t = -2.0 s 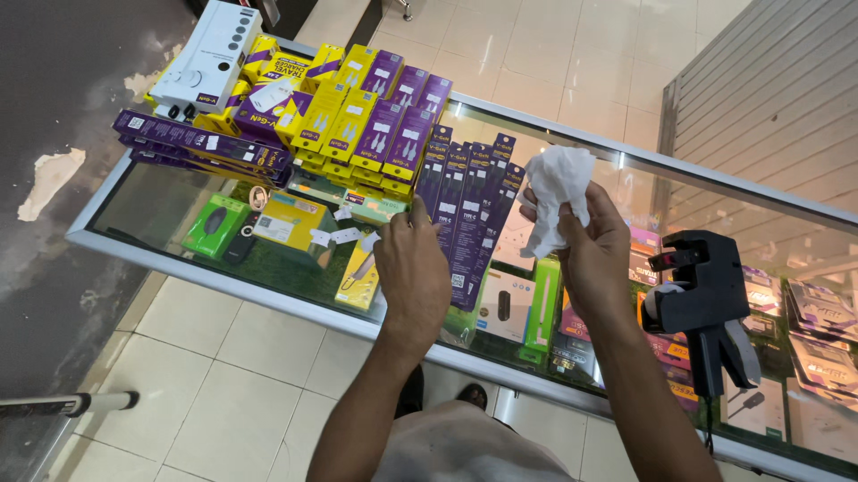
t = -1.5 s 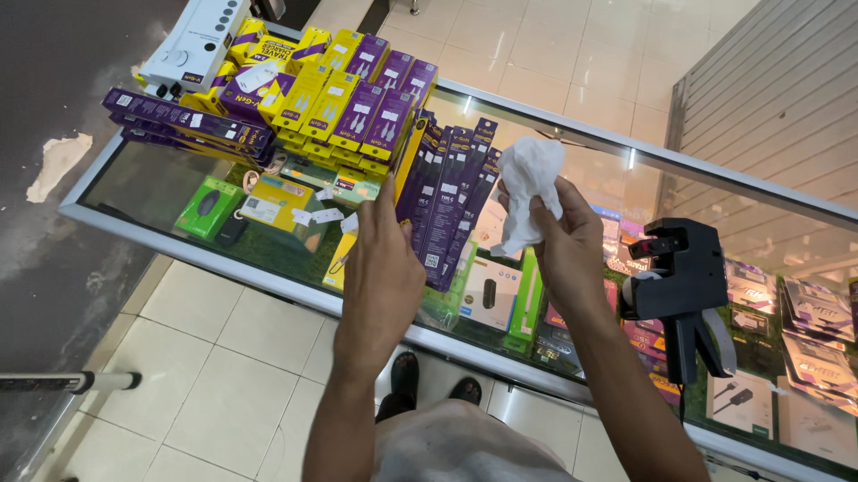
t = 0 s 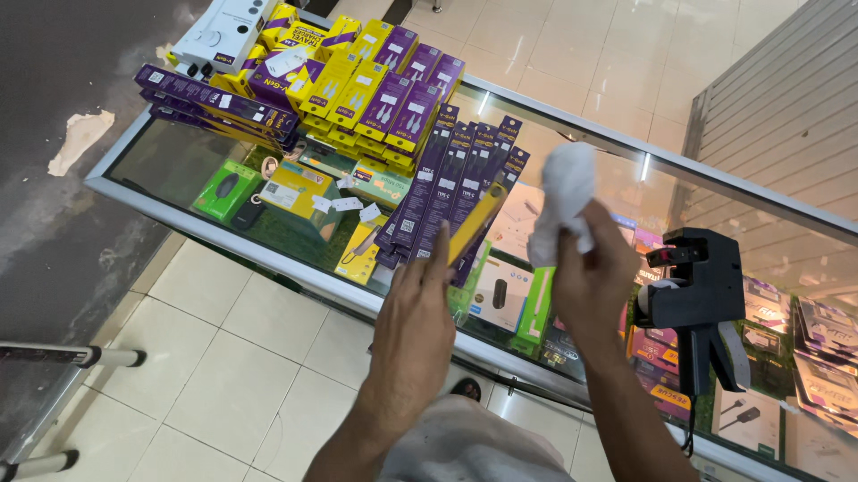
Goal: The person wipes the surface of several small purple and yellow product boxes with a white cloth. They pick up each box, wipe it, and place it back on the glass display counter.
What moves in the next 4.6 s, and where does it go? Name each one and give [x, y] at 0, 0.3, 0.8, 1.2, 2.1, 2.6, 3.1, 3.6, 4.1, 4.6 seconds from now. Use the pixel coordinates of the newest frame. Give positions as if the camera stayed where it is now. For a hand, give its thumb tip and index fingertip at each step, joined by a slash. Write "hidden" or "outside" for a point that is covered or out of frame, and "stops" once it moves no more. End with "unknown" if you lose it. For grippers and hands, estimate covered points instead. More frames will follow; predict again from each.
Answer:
white cloth: [564, 198] [483, 210] [456, 217] [516, 189] [419, 224] [457, 223] [379, 214] [466, 195] [515, 147] [485, 144]
slim purple and yellow box: [459, 241] [440, 266] [441, 259] [453, 273] [457, 206] [220, 195] [215, 167] [215, 147] stops
left hand: [446, 289]/[448, 226] [445, 274]/[433, 220] [434, 259]/[410, 213] [475, 272]/[449, 228] [426, 271]/[418, 219] [179, 205]/[188, 183] [256, 177]/[192, 159] [372, 188]/[343, 164] [461, 209]/[424, 179] [451, 214]/[435, 196]
right hand: [553, 229]/[563, 191] [497, 259]/[473, 237] [468, 270]/[458, 241] [520, 229]/[500, 218] [455, 252]/[432, 236] [481, 224]/[467, 201] [397, 194]/[385, 176] [493, 165]/[489, 136] [522, 169]/[537, 114] [491, 161]/[503, 112]

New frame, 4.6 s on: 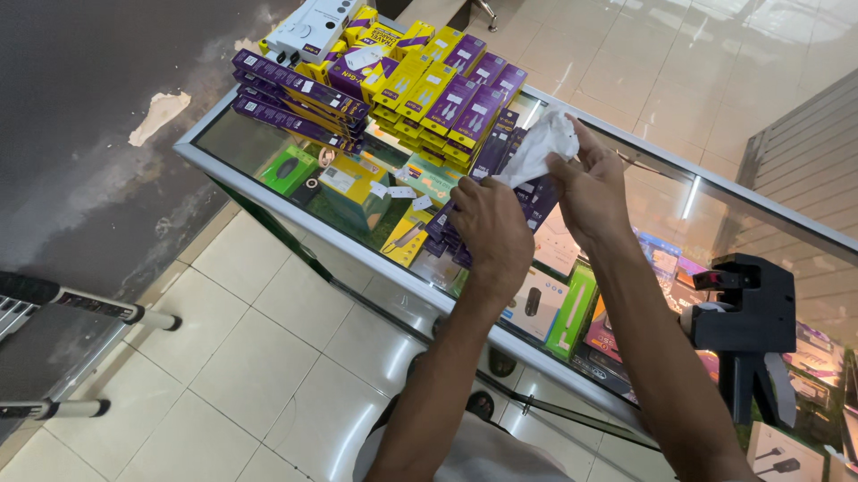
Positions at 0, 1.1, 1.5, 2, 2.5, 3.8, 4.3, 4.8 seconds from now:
white cloth: [542, 147] [525, 144] [487, 149] [495, 143] [484, 160] [553, 198] [578, 191] [575, 192]
slim purple and yellow box: [483, 177] [484, 184] [468, 198] [469, 197] [501, 149] [295, 128] [300, 118] [300, 118]
left hand: [499, 212]/[486, 193] [479, 226]/[460, 179] [468, 231]/[439, 175] [462, 231]/[423, 148] [495, 208]/[473, 170] [293, 132]/[299, 128] [423, 165]/[420, 149] [476, 207]/[465, 172]
right hand: [546, 164]/[563, 119] [533, 151]/[531, 130] [502, 179]/[474, 171] [510, 185]/[475, 162] [502, 189]/[499, 167] [558, 200]/[557, 178] [590, 193]/[602, 166] [589, 192]/[600, 169]

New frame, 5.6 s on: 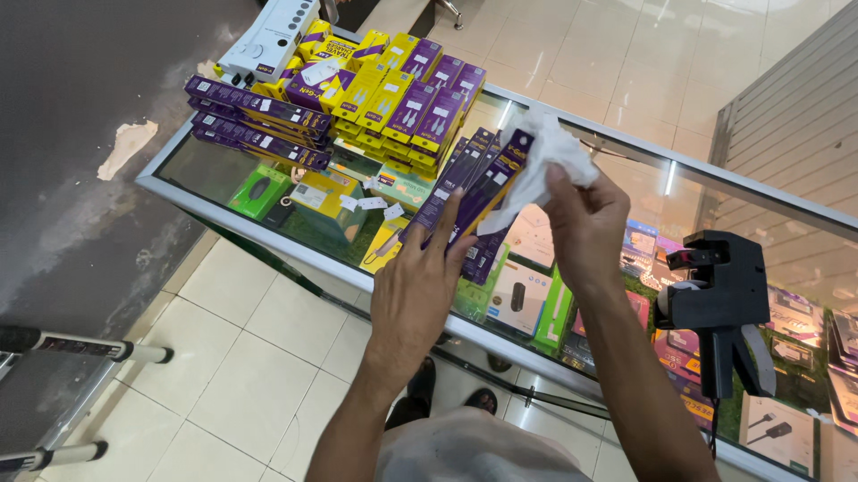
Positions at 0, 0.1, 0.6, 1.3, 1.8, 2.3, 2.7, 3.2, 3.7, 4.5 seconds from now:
white cloth: [548, 163] [545, 175] [548, 171] [464, 218] [474, 207] [508, 203] [494, 227] [512, 203] [495, 204] [535, 190]
slim purple and yellow box: [480, 198] [480, 197] [485, 200] [490, 184] [498, 175] [517, 147] [504, 142] [414, 205] [261, 156] [257, 132]
left hand: [473, 242]/[456, 193] [474, 244]/[458, 195] [477, 245]/[461, 196] [462, 234]/[423, 156] [469, 224]/[438, 151] [502, 211]/[496, 162] [484, 206]/[488, 163] [404, 253]/[394, 210] [242, 164]/[250, 143] [411, 183]/[407, 160]
right hand: [555, 175]/[548, 159] [553, 172]/[547, 161] [547, 168]/[549, 162] [479, 240]/[468, 213] [489, 228]/[476, 208] [520, 208]/[516, 203] [498, 233]/[489, 231] [522, 224]/[520, 231] [514, 221]/[513, 227] [546, 196]/[544, 185]

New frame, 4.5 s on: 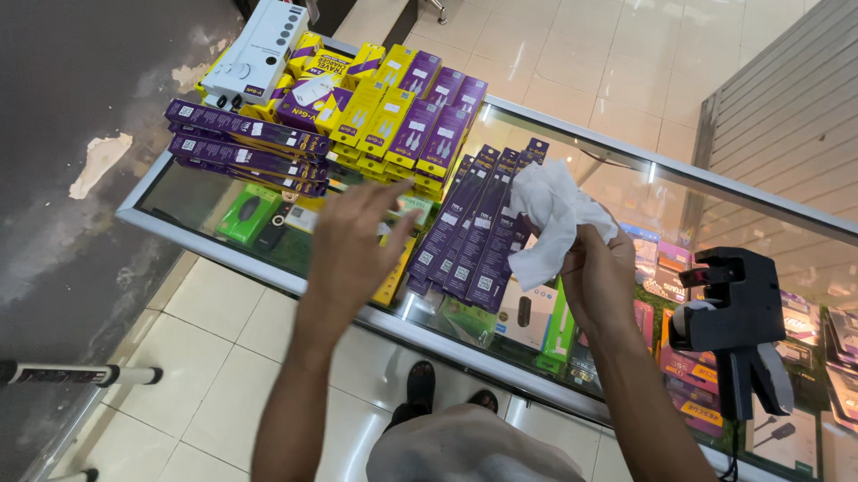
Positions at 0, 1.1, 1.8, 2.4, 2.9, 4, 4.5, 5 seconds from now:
white cloth: [552, 217] [576, 208] [597, 225] [495, 257] [508, 249] [494, 216] [520, 222] [557, 228]
slim purple and yellow box: hidden [551, 262] [561, 277] [563, 241] [576, 241] [518, 262] [274, 199] [241, 157]
left hand: [419, 212]/[413, 186] [516, 282]/[512, 229] [519, 298]/[512, 242] [490, 302]/[497, 248] [504, 278]/[485, 218] [457, 300]/[487, 262] [243, 209]/[256, 183] [207, 166]/[226, 145]
right hand: [564, 223]/[562, 212] [597, 225]/[591, 192] [574, 222]/[588, 213] [531, 281]/[522, 251] [541, 270]/[504, 236] [526, 249]/[518, 198] [544, 247]/[531, 214] [570, 250]/[564, 224]

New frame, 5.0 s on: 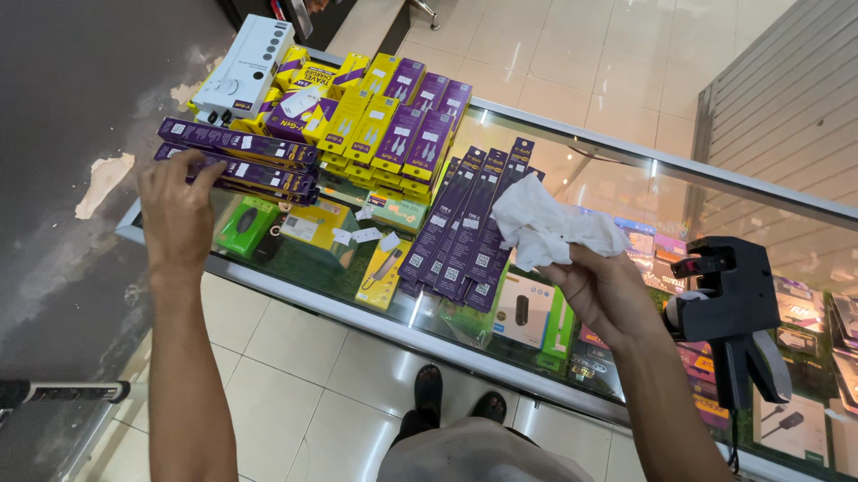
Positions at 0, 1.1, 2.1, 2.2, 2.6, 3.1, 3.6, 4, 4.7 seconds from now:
white cloth: [547, 225] [586, 245] [592, 218] [601, 226] [600, 230] [514, 238] [517, 247] [579, 191] [552, 243]
slim purple and yellow box: hidden [456, 213] [549, 289] [554, 284] [545, 282] [542, 249] [565, 278] [549, 297] [555, 271]
left hand: [203, 180]/[220, 160] [474, 226]/[450, 201] [534, 289]/[518, 238] [534, 288]/[517, 238] [527, 285]/[510, 231] [490, 299]/[492, 228] [486, 304]/[485, 210] [492, 310]/[508, 220] [522, 268]/[546, 260]
right hand: [561, 246]/[554, 220] [599, 272]/[606, 227] [588, 230]/[590, 220] [588, 229]/[594, 219] [577, 233]/[581, 219] [539, 290]/[510, 244] [532, 292]/[496, 272] [582, 226]/[563, 189] [554, 283]/[549, 236]

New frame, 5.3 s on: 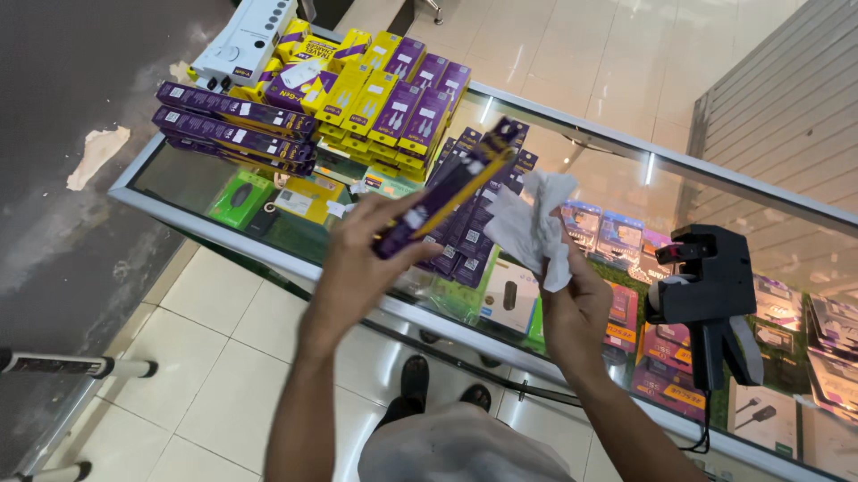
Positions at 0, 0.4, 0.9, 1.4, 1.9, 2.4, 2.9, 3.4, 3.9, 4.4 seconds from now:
white cloth: [536, 225] [521, 227] [503, 223] [573, 169] [595, 168] [578, 154] [584, 159] [619, 157] [558, 161] [560, 159]
slim purple and yellow box: [449, 190] [226, 144] [234, 123] stops
slim purple and yellow box: hidden hidden hidden [502, 206] [514, 172] [544, 201] [527, 219] [504, 203] [501, 224] [499, 222]
left hand: [434, 239]/[422, 185] [229, 159]/[234, 129] [227, 134]/[232, 119] [507, 209]/[485, 177] [504, 215]/[498, 179] [525, 257]/[526, 208] [494, 267]/[502, 222] [478, 262]/[474, 210] [496, 256]/[462, 188] [491, 257]/[487, 202]
right hand: [548, 259]/[556, 220] [532, 253]/[529, 221] [515, 242]/[500, 229] [582, 192]/[597, 151] [647, 190]/[628, 162] [564, 201]/[591, 167] [589, 186]/[584, 155] [620, 189]/[621, 152] [534, 218]/[517, 198] [549, 207]/[523, 186]

